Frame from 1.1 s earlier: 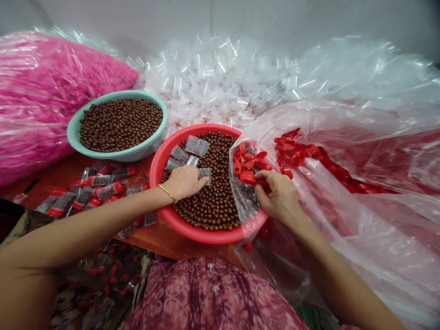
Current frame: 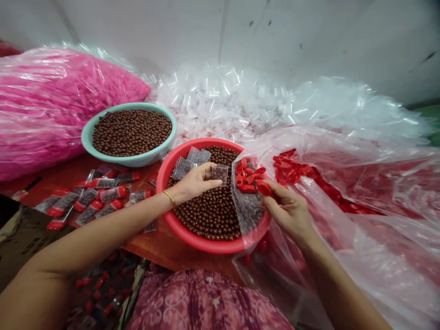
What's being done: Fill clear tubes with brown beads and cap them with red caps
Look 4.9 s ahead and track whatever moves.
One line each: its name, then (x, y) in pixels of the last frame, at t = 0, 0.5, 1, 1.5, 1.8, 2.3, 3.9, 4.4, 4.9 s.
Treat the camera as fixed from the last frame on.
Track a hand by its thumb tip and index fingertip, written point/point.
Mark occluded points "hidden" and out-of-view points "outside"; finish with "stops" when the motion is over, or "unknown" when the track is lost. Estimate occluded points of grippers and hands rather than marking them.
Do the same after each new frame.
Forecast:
clear plastic tube: (218, 173) (218, 179) (215, 181) (214, 194) (215, 188) (213, 190) (222, 207) (190, 211) hidden
red plastic cap: (264, 188) (224, 169) (223, 177) (222, 193) (221, 186) (218, 187) (230, 206) (202, 210) hidden
left hand: (222, 184)/(224, 172) (223, 185)/(228, 180) (220, 191)/(217, 186) (215, 203)/(213, 198) (216, 195)/(215, 192) (214, 198)/(212, 195) (221, 213)/(222, 206) (192, 210)/(190, 212) (115, 217)/(119, 211)
right hand: (261, 194)/(254, 182) (234, 178)/(222, 165) (231, 190)/(219, 171) (232, 207)/(219, 187) (229, 198)/(218, 179) (225, 195)/(217, 175) (231, 163)/(205, 168) (246, 165)/(225, 169) (250, 188)/(251, 186)

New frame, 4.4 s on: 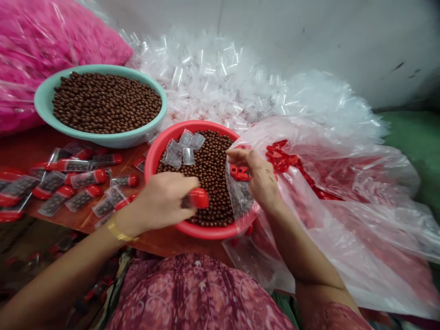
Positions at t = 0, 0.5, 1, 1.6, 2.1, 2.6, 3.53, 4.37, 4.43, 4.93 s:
clear plastic tube: (188, 157) (188, 157) (200, 160) (216, 160) (217, 170) (217, 168) (213, 182) (214, 187) (212, 185) hidden
red plastic cap: hidden hidden (243, 172) (247, 170) (247, 158) (227, 161) (221, 181) (223, 187) (222, 184) hidden
left hand: (189, 198)/(185, 200) (93, 207)/(99, 200) (197, 163)/(193, 165) (216, 169)/(215, 165) (223, 181)/(228, 172) (222, 175)/(221, 175) (211, 191)/(209, 188) (216, 193)/(216, 185) (214, 192)/(213, 185) unknown
right hand: (250, 153)/(224, 155) (244, 177)/(244, 175) (246, 178)/(244, 173) (249, 177)/(245, 172) (252, 169)/(242, 160) (234, 167)/(223, 157) (220, 193)/(213, 174) (223, 152)/(203, 140) (233, 149)/(207, 139) (254, 175)/(253, 165)

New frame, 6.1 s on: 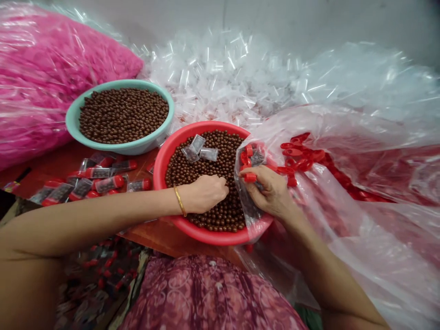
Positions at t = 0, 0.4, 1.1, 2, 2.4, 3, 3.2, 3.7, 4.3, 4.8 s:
clear plastic tube: hidden hidden (202, 179) (225, 162) (225, 174) (224, 173) (222, 172) (221, 177) (224, 188) (217, 190)
red plastic cap: (250, 177) (250, 176) (250, 175) (256, 170) (248, 166) (234, 159) (228, 163) (227, 172) (231, 188) (224, 190)
left hand: (219, 192)/(218, 193) (209, 192)/(208, 196) (202, 185)/(199, 179) (226, 175)/(232, 162) (224, 180)/(229, 170) (226, 180)/(226, 177) (224, 181)/(224, 178) (216, 188)/(216, 185) (219, 199)/(216, 195) (215, 197)/(213, 194)

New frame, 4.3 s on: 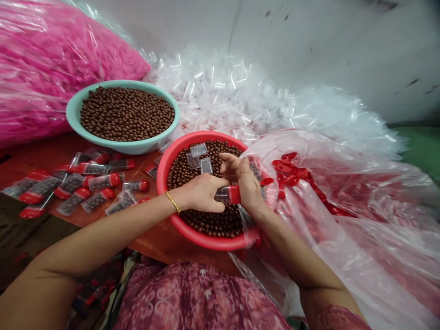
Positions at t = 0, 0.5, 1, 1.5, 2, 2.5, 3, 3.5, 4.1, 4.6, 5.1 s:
clear plastic tube: (206, 166) (206, 166) (206, 166) (208, 168) (214, 170) (223, 173) (221, 175) (226, 184) (222, 173) (219, 181) (219, 187)
red plastic cap: hidden hidden (258, 178) (261, 179) (262, 179) (262, 178) (249, 165) (240, 170) (230, 164) (226, 175) (224, 185)
left hand: (220, 204)/(218, 200) (217, 202)/(215, 199) (79, 223)/(82, 222) (210, 167)/(209, 169) (212, 181)/(211, 184) (231, 182)/(229, 174) (229, 178)/(224, 179) (232, 192)/(228, 189) (227, 180)/(227, 178) (219, 189)/(218, 186) (222, 195)/(215, 193)
right hand: (247, 153)/(219, 156) (247, 153)/(218, 152) (260, 182)/(257, 179) (255, 183)/(248, 183) (256, 184)/(251, 185) (256, 184)/(250, 183) (252, 170)/(252, 185) (233, 181)/(233, 180) (234, 168)/(221, 166) (229, 185)/(221, 170) (224, 194)/(222, 186)

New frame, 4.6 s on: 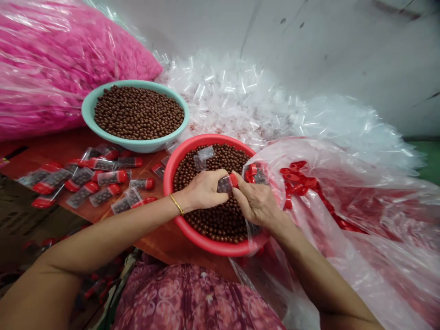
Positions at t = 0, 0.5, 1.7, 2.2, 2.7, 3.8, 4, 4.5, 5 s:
clear plastic tube: (200, 162) (200, 162) (200, 162) (200, 163) (206, 182) (231, 175) (232, 171) (230, 176) (231, 179)
red plastic cap: (234, 180) (230, 189) hidden hidden hidden hidden hidden hidden hidden
red plastic cap: hidden hidden (251, 176) (260, 183) (254, 183) (261, 179) (263, 177) (265, 177) (242, 171)
right hand: (236, 190)/(228, 174) (231, 198)/(228, 190) (256, 187)/(246, 181) (256, 186)/(257, 183) (252, 190)/(251, 185) (262, 183)/(254, 180) (263, 182)/(254, 179) (254, 182)/(255, 178) (246, 177)/(232, 169)

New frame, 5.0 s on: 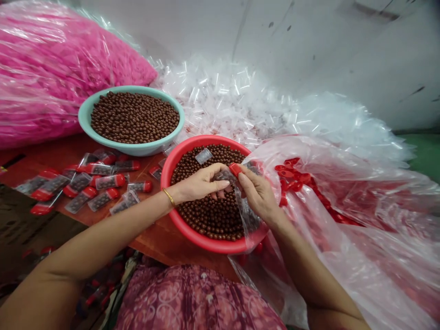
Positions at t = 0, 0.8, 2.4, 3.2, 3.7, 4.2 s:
clear plastic tube: (203, 156) (203, 156) (203, 156) (205, 181) (221, 165) (228, 174)
red plastic cap: (236, 170) (226, 178) hidden hidden hidden hidden
red plastic cap: hidden hidden (247, 181) (245, 182) (249, 182) (262, 176)
left hand: (232, 185)/(232, 178) (226, 191)/(222, 188) (112, 199)/(110, 198) (202, 185)/(201, 180) (230, 179)/(223, 169) (230, 182)/(235, 174)
right hand: (239, 176)/(226, 168) (229, 189)/(221, 169) (251, 185)/(250, 182) (248, 187)/(246, 190) (250, 187)/(247, 189) (262, 183)/(253, 183)

